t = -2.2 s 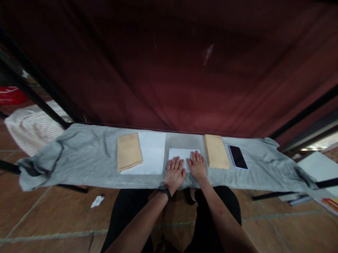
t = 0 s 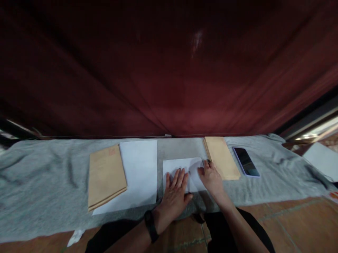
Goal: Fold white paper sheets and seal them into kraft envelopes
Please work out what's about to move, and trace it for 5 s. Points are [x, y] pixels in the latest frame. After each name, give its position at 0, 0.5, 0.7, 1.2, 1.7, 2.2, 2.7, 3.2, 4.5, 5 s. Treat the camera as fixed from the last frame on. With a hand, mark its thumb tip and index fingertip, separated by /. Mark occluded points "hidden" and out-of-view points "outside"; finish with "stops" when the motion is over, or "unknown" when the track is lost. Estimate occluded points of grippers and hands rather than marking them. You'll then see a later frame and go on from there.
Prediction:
folded white paper sheet: [184, 175] [186, 174] [188, 161] [183, 165] [183, 168] stops
left hand: [191, 193]/[188, 175] [185, 189]/[186, 172] [180, 177]/[178, 162] [169, 167]/[161, 156] [175, 181]/[166, 170] [178, 174]/[179, 168] [180, 170]/[179, 158] [173, 171]/[173, 157] [182, 198]/[185, 181] [179, 192]/[176, 174]
right hand: [201, 169]/[203, 162] [201, 168]/[202, 170] [204, 165]/[203, 164] [200, 167]/[199, 165] [201, 165]/[201, 152] [194, 167]/[192, 158] [187, 166]/[188, 157] [190, 167]/[193, 158] [183, 193]/[186, 176] [194, 188]/[201, 172]

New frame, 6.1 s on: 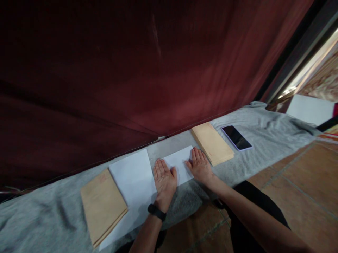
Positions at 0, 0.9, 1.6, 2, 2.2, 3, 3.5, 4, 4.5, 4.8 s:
folded white paper sheet: [178, 167] [178, 167] [180, 166] [183, 155] [179, 160] [178, 167] stops
left hand: [172, 168]/[161, 161] [174, 171]/[166, 161] [174, 173]/[167, 162] [192, 176]/[176, 156] [188, 173]/[176, 158] [194, 181]/[201, 188] [184, 172]/[179, 161] [182, 171]/[178, 160] [176, 170]/[173, 159] [174, 169]/[169, 160]
right hand: [187, 161]/[193, 150] [191, 161]/[194, 152] [192, 159]/[195, 162] [192, 153]/[193, 153] [183, 160]/[181, 162] [195, 159]/[193, 150] [197, 161]/[193, 151] [182, 165]/[180, 158] [178, 168]/[176, 158] [181, 166]/[184, 154]

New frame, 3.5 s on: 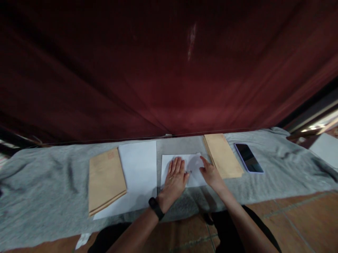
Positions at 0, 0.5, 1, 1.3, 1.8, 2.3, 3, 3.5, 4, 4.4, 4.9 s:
left hand: [187, 174]/[186, 162] [185, 172]/[184, 161] [180, 169]/[180, 158] [178, 169]/[175, 158] [176, 171]/[172, 159] [180, 179]/[177, 165] [180, 176]/[179, 162] [180, 171]/[179, 159] [181, 173]/[178, 162] [181, 180]/[182, 166] [178, 181]/[178, 167]
right hand: [202, 168]/[201, 157] [189, 167]/[187, 159] [182, 168]/[182, 159] [185, 168]/[191, 157] [188, 170]/[194, 158] [184, 176]/[186, 164] [188, 173]/[191, 161] [184, 168]/[186, 159] [188, 169]/[194, 159] [188, 170]/[192, 160] [182, 180]/[184, 168]

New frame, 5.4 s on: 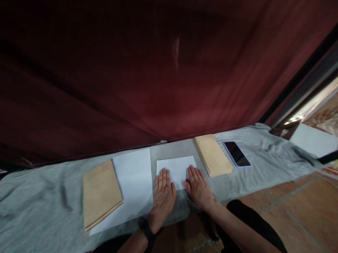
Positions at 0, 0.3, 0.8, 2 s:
left hand: [170, 186]/[169, 171] [177, 198]/[179, 182] [175, 188]/[174, 174] [172, 188]/[169, 175]
right hand: [185, 182]/[187, 169] [177, 196]/[178, 181] [181, 184]/[182, 173] [185, 185]/[188, 172]

